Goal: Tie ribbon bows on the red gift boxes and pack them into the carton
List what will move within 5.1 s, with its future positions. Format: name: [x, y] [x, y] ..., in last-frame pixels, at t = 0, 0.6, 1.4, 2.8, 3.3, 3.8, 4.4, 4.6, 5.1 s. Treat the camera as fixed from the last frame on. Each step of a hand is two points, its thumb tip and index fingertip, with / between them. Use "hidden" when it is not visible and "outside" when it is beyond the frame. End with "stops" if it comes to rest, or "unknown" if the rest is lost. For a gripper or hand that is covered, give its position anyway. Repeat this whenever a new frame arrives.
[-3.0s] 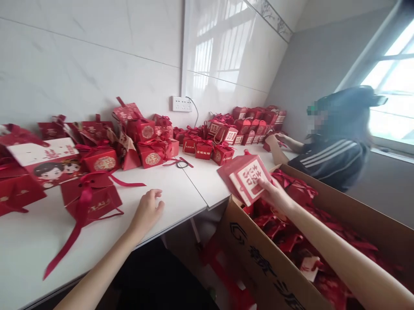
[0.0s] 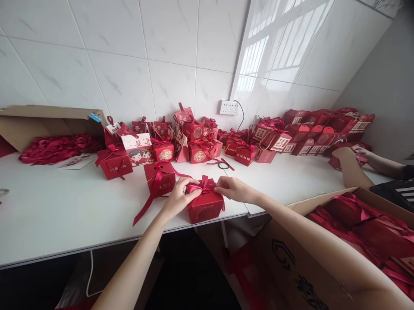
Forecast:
red gift box with gold print and ribbon bow: [205, 201] [206, 202] [207, 203] outside hidden hidden hidden hidden hidden
red gift box with gold lettering and round emblem: [244, 153] [244, 153] [244, 153] [244, 153] [244, 153] [244, 153] [240, 155] [230, 167] [205, 204]
left hand: [200, 190]/[200, 186] [205, 188]/[208, 189] [197, 184]/[188, 195] unknown
right hand: [213, 188]/[217, 189] [217, 197]/[231, 204] [215, 188]/[223, 195] outside unknown

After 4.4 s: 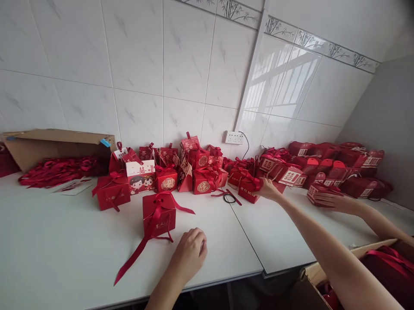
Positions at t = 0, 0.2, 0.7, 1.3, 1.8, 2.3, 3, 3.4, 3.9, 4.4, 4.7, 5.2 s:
red gift box with gold lettering and round emblem: [249, 188] [239, 203] [211, 257] [210, 259] [212, 264] [213, 263] [222, 267] [223, 264] [218, 266] [221, 266] [220, 266] [221, 271]
left hand: [202, 242]/[207, 248] [206, 241]/[208, 234] [209, 262]/[196, 230] [201, 235]/[192, 241] [205, 230]/[202, 234] [198, 230]/[192, 231] [220, 257]/[216, 254] [222, 261]/[218, 258] [222, 256]/[218, 257] [220, 257]/[216, 260] [220, 257]/[215, 260] [208, 248]/[195, 266]
right hand: [252, 193]/[259, 177] [241, 215]/[247, 191] [229, 273]/[227, 249] [220, 229]/[230, 239] [231, 251]/[240, 262] [238, 247]/[238, 253] outside/[212, 299] [216, 307]/[215, 309] outside/[227, 299] [245, 253]/[257, 265] [258, 271]/[273, 283] [222, 237]/[241, 248]

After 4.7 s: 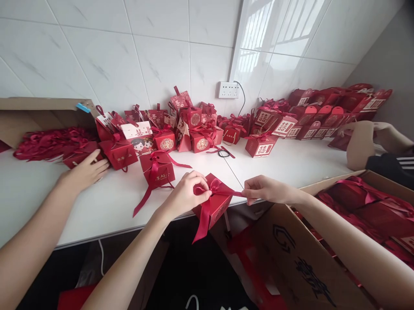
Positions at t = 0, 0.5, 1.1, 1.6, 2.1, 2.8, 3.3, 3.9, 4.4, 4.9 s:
red gift box with gold lettering and round emblem: [212, 199] [212, 201] [209, 200] [208, 197] [210, 194] [281, 179] outside hidden hidden hidden
left hand: [210, 192]/[206, 194] [199, 186]/[190, 199] [196, 183]/[190, 197] [188, 183]/[189, 192] [147, 160]/[147, 167] [230, 184]/[231, 188] [232, 194]/[241, 185] [233, 194]/[240, 184] [229, 195]/[240, 186] [231, 202]/[242, 188]
right hand: [240, 196]/[251, 203] [211, 178]/[228, 184] [211, 179]/[224, 186] [218, 178]/[225, 186] [223, 201]/[217, 170] [300, 176]/[271, 179] outside unknown

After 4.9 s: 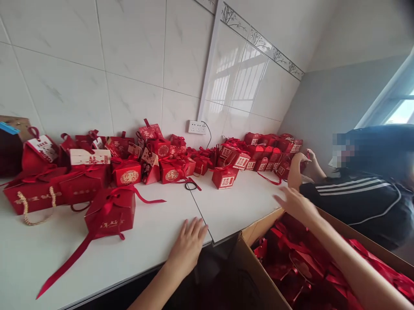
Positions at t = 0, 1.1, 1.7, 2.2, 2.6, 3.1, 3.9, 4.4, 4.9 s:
red gift box with cream double-happiness panel: [224, 177] [177, 226] [178, 225] [178, 224] [178, 225] [180, 224] [316, 224] [287, 227] [288, 232]
left hand: [195, 248]/[208, 228] [162, 222]/[160, 215] [168, 211]/[166, 215] [170, 207]/[161, 218] [166, 210]/[157, 224] [159, 208]/[161, 218] [186, 237]/[187, 231] [189, 242]/[191, 235] [186, 243]/[191, 237]
right hand: [258, 191]/[261, 184] [198, 203]/[194, 205] [184, 203]/[192, 207] [187, 203]/[199, 211] [187, 205]/[199, 211] [194, 227]/[191, 200] [326, 235]/[343, 222] [287, 228]/[301, 222] unknown

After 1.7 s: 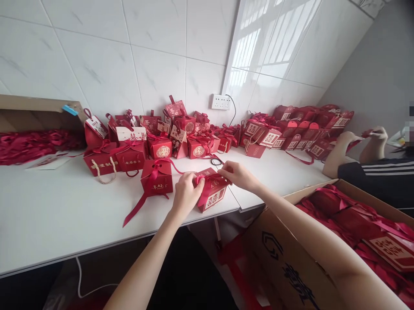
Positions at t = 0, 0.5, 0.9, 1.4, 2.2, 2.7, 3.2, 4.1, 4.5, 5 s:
red gift box with cream double-happiness panel: [210, 190] [212, 189] [212, 189] [214, 189] [361, 198] [317, 202] [318, 206] stops
red gift box with gold emblem and cord handle: [224, 144] [224, 144] [224, 144] [224, 144] [224, 144] [224, 144] [224, 144] [231, 141] [215, 188] [214, 192]
left hand: [202, 178]/[200, 181] [203, 175]/[197, 183] [200, 177]/[194, 187] [193, 175]/[195, 184] [216, 200]/[216, 197] [218, 204]/[220, 199] [216, 205]/[220, 201] [219, 208]/[219, 203] [203, 189]/[196, 187] [205, 175]/[200, 183]
right hand: [216, 172]/[222, 176] [218, 172]/[229, 180] [218, 174]/[229, 180] [227, 192]/[220, 170] [366, 210]/[393, 200] [314, 203]/[332, 200] unknown

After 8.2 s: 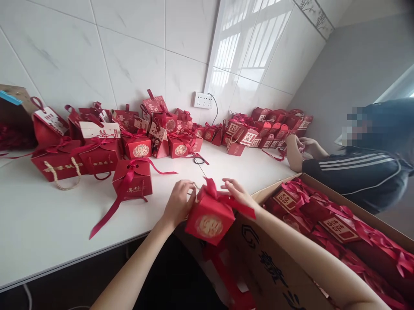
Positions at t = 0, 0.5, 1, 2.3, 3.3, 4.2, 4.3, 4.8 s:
red gift box with gold emblem and cord handle: [211, 216] [200, 205] [194, 200] [190, 200] [189, 199] [318, 184] [334, 195] [311, 209]
left hand: [192, 191]/[194, 190] [182, 182]/[187, 184] [178, 185]/[183, 176] [185, 181]/[183, 180] [183, 176]/[177, 183] [186, 197]/[186, 197] stops
right hand: [222, 184]/[218, 185] [213, 167]/[204, 179] [197, 181]/[198, 177] [198, 181]/[207, 190] [201, 196]/[200, 172] [322, 191]/[335, 176] [336, 202]/[353, 186] [305, 208]/[312, 201]

